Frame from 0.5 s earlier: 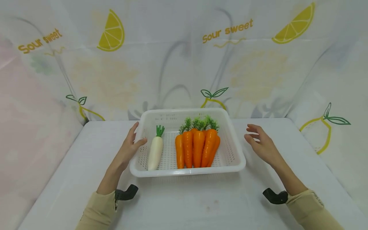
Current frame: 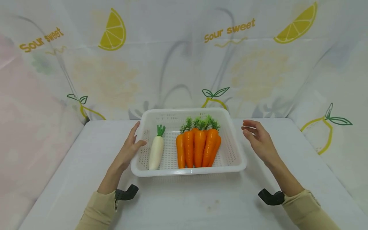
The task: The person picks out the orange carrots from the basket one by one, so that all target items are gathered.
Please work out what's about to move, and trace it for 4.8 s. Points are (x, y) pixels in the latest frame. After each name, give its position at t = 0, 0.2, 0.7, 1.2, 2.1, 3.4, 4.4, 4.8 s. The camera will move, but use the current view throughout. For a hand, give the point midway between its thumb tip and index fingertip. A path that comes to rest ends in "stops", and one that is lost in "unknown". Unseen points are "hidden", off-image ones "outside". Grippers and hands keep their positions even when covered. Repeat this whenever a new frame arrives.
orange carrot: (210, 146) (210, 146) (210, 146) (210, 146) (208, 147) (212, 141) (237, 125) (244, 124)
right hand: (241, 127) (234, 128) (214, 139) (209, 135) (204, 137) (209, 129) (240, 112) (246, 110)

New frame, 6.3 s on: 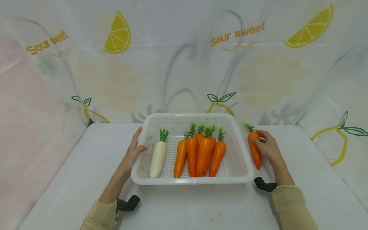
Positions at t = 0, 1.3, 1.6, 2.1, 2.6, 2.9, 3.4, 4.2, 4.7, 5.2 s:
orange carrot: (217, 157) (217, 157) (217, 157) (217, 157) (217, 157) (217, 157) (217, 157) (215, 159) (215, 155) (215, 145)
right hand: (253, 134) (245, 124) (236, 126) (216, 136) (202, 148) (202, 148) (201, 152) (208, 162) (205, 163) (207, 155)

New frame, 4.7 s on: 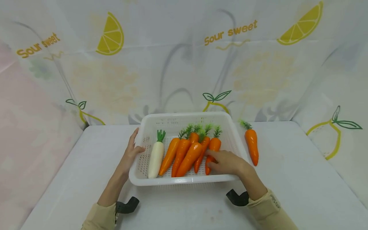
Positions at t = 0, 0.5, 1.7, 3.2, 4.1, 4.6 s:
orange carrot: (212, 153) (212, 143) (213, 132) (242, 121) (260, 126) (265, 137)
right hand: (203, 162) (204, 154) (213, 133) (240, 121) (259, 125) (263, 135)

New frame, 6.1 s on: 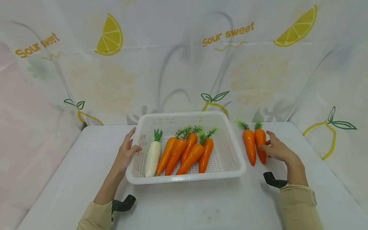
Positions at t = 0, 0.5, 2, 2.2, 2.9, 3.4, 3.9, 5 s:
orange carrot: (191, 158) (191, 158) (191, 158) (191, 158) (191, 158) (191, 158) (191, 158) (182, 159)
right hand: (261, 140) (260, 134) (233, 133) (231, 133) (209, 143) (199, 151) (192, 151) (183, 149)

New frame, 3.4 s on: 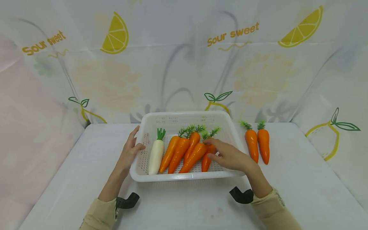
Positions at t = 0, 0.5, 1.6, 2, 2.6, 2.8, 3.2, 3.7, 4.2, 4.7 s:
orange carrot: (194, 157) (194, 157) (185, 158) (181, 157) (185, 151) (186, 149) (195, 144) (214, 142) (231, 140) (240, 140)
right hand: (203, 150) (196, 150) (186, 148) (180, 146) (179, 139) (180, 138) (189, 130) (210, 125) (230, 123) (239, 123)

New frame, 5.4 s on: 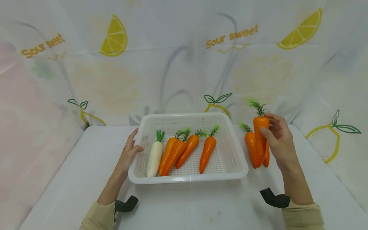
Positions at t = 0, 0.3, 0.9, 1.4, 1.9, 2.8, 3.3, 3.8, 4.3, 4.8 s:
orange carrot: (260, 139) (260, 140) (276, 143) (278, 147) (275, 149) (273, 150) stops
right hand: (260, 121) (262, 122) (277, 124) (282, 131) (279, 135) (279, 136) (281, 134) (277, 128) (263, 126) (248, 127)

